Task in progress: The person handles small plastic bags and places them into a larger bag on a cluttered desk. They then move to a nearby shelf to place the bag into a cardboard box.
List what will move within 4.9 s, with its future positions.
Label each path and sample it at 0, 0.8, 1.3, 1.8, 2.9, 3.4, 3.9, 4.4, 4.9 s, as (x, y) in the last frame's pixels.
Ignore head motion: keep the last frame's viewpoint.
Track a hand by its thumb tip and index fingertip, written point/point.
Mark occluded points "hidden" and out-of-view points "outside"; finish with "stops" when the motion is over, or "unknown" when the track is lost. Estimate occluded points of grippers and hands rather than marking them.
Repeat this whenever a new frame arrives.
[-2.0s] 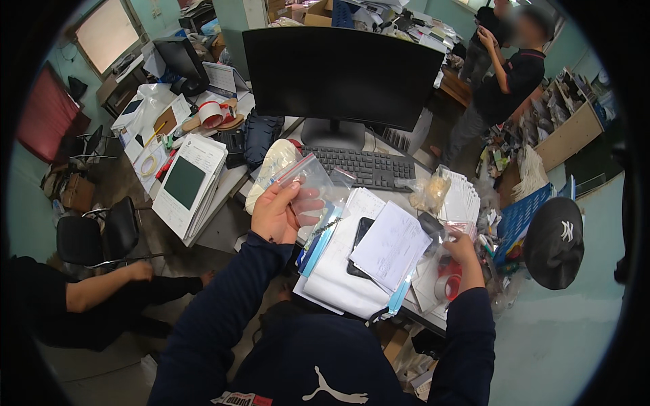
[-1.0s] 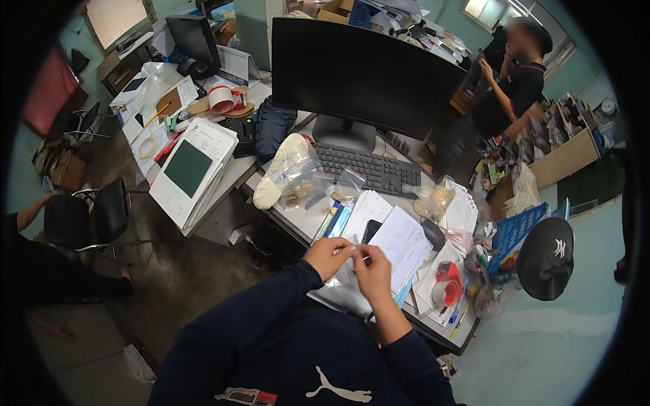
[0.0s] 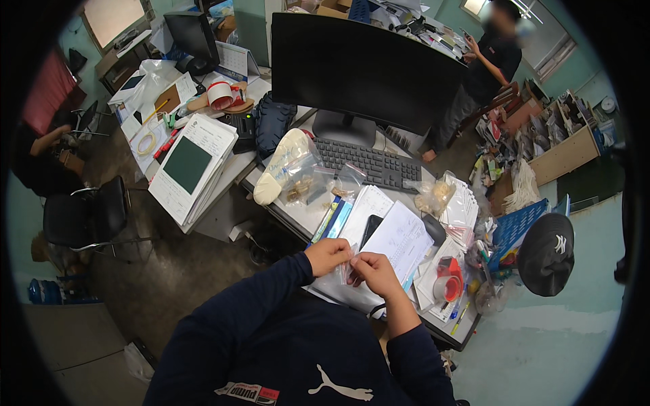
small clear zip bag with dark parts: (348, 268) (357, 253) (356, 230) (344, 236) (357, 272) (362, 268) (367, 264) (372, 261) (384, 265)
small clear zip bag: hidden hidden hidden (382, 251) hidden (377, 259) (382, 265) (416, 264) (417, 258)
left hand: (352, 255)/(345, 259) (361, 273)/(368, 232) (363, 245)/(354, 217) (352, 246)/(354, 223) (369, 272)/(362, 277) (369, 259)/(360, 263) (374, 257)/(362, 260) (384, 286)/(394, 248) (391, 286)/(389, 256)
right hand: (352, 259)/(352, 271) (367, 252)/(368, 261) (349, 259)/(347, 263) (386, 261)/(388, 256) (371, 278)/(370, 282) (386, 263)/(384, 272) (367, 283)/(391, 245) (411, 279)/(418, 242) (415, 278)/(436, 243)

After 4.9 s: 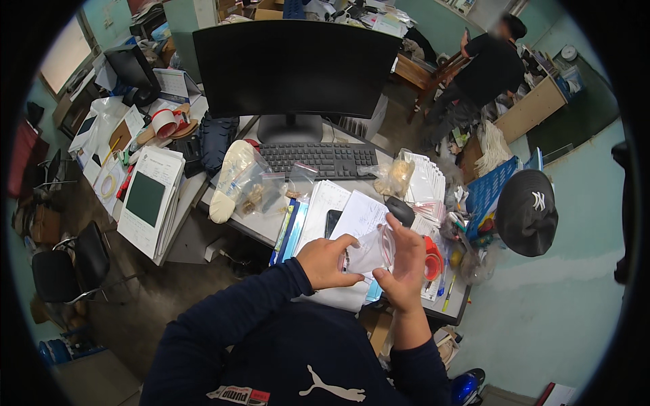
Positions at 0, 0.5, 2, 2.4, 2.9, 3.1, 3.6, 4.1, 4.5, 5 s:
small clear zip bag with dark parts: (347, 260) (342, 256) (332, 260) (329, 253) (332, 254) (332, 255) (330, 251) (333, 261) (309, 247) (312, 251)
small clear zip bag: (374, 250) (362, 252) (352, 258) (359, 252) (362, 248) (363, 250) (359, 246) (369, 256) (365, 254) (357, 253)
left hand: (359, 280)/(352, 249) (354, 267)/(344, 246) (342, 287)/(349, 252) (346, 277)/(346, 243) (345, 275)/(343, 236) (345, 274)/(342, 243) (342, 269)/(340, 244) (348, 283)/(351, 248) (325, 269)/(317, 219) (323, 270)/(321, 239)
right hand: (374, 271)/(393, 230) (367, 252)/(376, 249) (354, 279)/(365, 269) (365, 268)/(375, 262) (373, 259)/(367, 255) (374, 254)/(364, 254) (368, 266)/(373, 234) (359, 279)/(372, 224) (353, 275)/(358, 237) (346, 270)/(356, 236)

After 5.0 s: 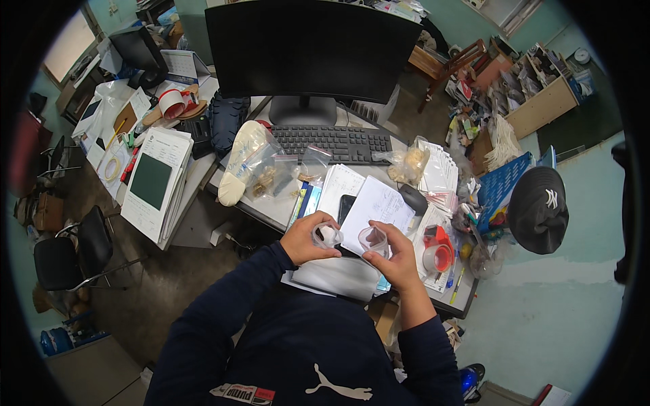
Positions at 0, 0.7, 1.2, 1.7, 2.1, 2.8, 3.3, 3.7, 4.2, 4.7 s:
small clear zip bag with dark parts: (325, 236) (358, 238) (361, 240) (360, 239) (353, 237) (311, 210) (320, 220) (336, 220) (317, 204) (241, 205)
small clear zip bag: (373, 241) (378, 237) (371, 237) (368, 236) (392, 237) (451, 278) (447, 274) (448, 309) (378, 323) (396, 283)
left hand: (335, 256)/(334, 225) (368, 257)/(359, 223) (374, 258)/(363, 223) (374, 257)/(361, 223) (364, 256)/(353, 220) (324, 223)/(314, 193) (332, 231)/(321, 201) (347, 231)/(339, 198) (326, 202)/(327, 171) (241, 193)/(245, 165)
right hand: (361, 257)/(371, 222) (377, 254)/(374, 219) (376, 256)/(368, 221) (375, 253)/(373, 221) (393, 259)/(383, 219) (453, 277)/(463, 268) (448, 276)/(452, 275) (455, 311)/(459, 302) (388, 323)/(386, 319) (404, 291)/(404, 290)

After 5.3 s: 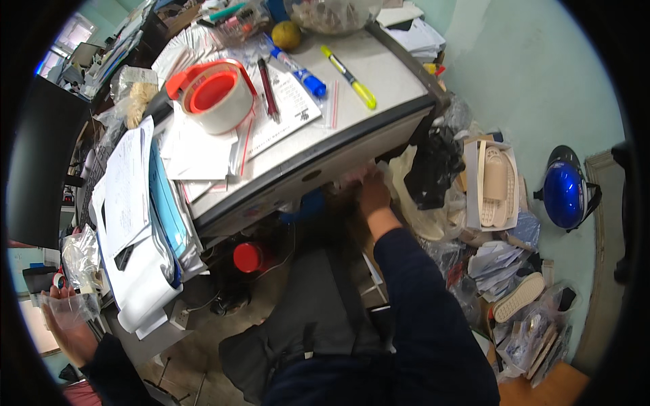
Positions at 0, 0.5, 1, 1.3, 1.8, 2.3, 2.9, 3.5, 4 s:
small clear zip bag with dark parts: (71, 309) (70, 310) (74, 301) (83, 290) (82, 266) (99, 310) (164, 373) (160, 374) (139, 367)
left hand: (45, 305)/(48, 286) (44, 307)/(46, 287) (58, 300)/(54, 281) (68, 290)/(61, 269) (74, 258)/(63, 246) (135, 316)/(62, 292) (152, 370)/(154, 362) (145, 370)/(148, 365) (124, 359)/(119, 352)
right hand: (368, 180)/(368, 179) (352, 152)/(358, 142) (345, 159)/(349, 149) (352, 169)/(354, 159) (333, 220)/(332, 214) (110, 326)/(102, 295) (153, 369)/(154, 362) (159, 369)/(159, 364) (135, 358)/(135, 352)

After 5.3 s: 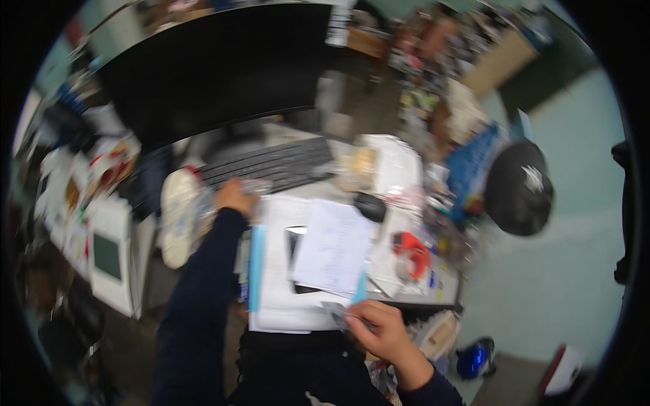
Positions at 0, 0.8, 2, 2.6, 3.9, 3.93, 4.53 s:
small clear zip bag with dark parts: (338, 316) (466, 263) outside outside outside outside outside
small zip bag with brown parts: (254, 189) (263, 185) outside outside outside outside outside
left hand: (252, 198)/(238, 185) (263, 195)/(259, 189) (243, 397)/(250, 396) outside outside outside outside
right hand: (350, 320)/(351, 318) (474, 268)/(468, 270) outside outside outside outside outside

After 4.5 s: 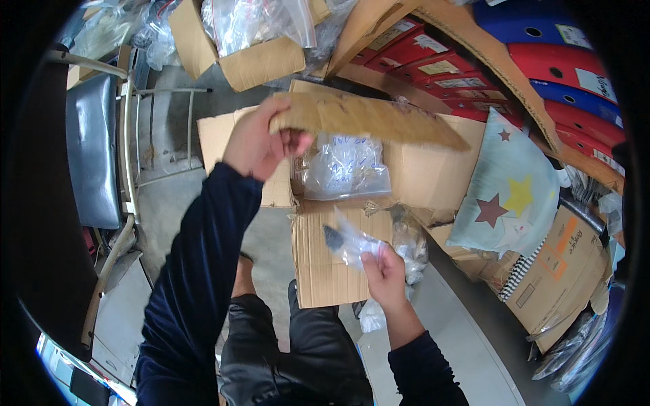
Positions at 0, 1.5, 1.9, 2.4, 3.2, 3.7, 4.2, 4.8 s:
larger clear bag with gold parts: (29, 298) (29, 298) (29, 298) (29, 298) (33, 292) (33, 288) (34, 288) (48, 347)
cardboard box with taped flap: (340, 167) (172, 315) stops
left hand: (283, 97)/(303, 104) (162, 365)/(167, 351) (53, 336)/(54, 328) (38, 305)/(41, 302) (34, 298)/(35, 301) (30, 293)/(32, 297) (26, 288)/(27, 289) unknown
right hand: (363, 258)/(363, 247) (363, 265)/(380, 249) unknown

